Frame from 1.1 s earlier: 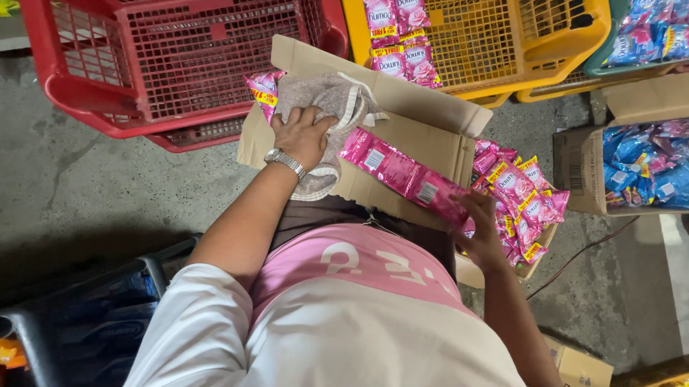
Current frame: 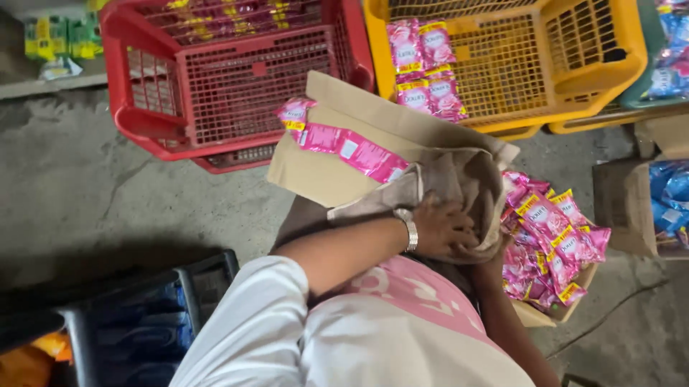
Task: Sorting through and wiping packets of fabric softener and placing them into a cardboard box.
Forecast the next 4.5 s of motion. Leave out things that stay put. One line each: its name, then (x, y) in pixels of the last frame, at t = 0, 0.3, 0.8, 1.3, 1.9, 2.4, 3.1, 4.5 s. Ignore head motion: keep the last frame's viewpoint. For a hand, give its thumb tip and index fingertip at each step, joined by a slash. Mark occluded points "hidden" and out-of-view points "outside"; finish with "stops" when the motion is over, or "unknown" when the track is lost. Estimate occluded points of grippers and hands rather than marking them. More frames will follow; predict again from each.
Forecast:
beige cleaning cloth: (452, 193) (408, 173) (361, 159) (361, 180) (315, 149) (297, 162) (338, 163) (318, 150)
strip of pink fabric softener packets: (375, 160) (355, 148) (401, 182) (416, 187) (394, 162) (388, 164) (391, 183) (391, 150)
left hand: (454, 242)/(471, 229) (409, 209)/(426, 193) (365, 181)/(376, 169) (359, 197)/(367, 180) (285, 155)/(283, 140) (279, 154)/(278, 139) (333, 167)/(330, 147) (308, 155)/(307, 141)
right hand: (464, 229)/(483, 212) (451, 226)/(463, 206) (450, 215)/(465, 202) (481, 212)/(491, 209) (500, 220)/(501, 232) (492, 228)/(484, 215) (402, 218)/(397, 198) (401, 198)/(405, 163)

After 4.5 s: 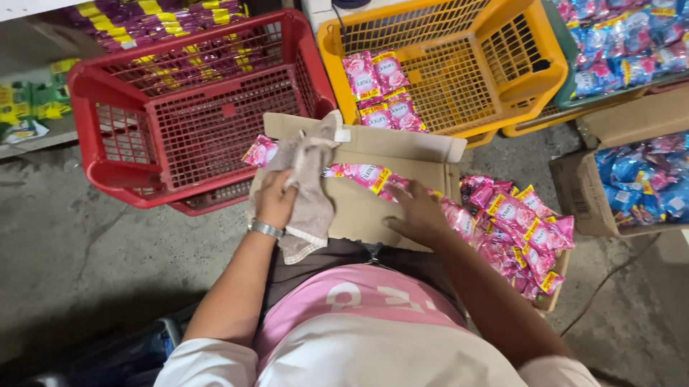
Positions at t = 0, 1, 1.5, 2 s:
beige cleaning cloth: (305, 183) (364, 210) (360, 225) (357, 205)
strip of pink fabric softener packets: (375, 178) (383, 99) (410, 198) (410, 204)
left hand: (295, 188)/(294, 175) (353, 251)/(365, 243) (358, 246)/(368, 236) (353, 243)/(362, 233)
right hand: (388, 224)/(389, 190) (415, 72)/(418, 43) (458, 202)/(443, 193) (423, 247)/(437, 234)

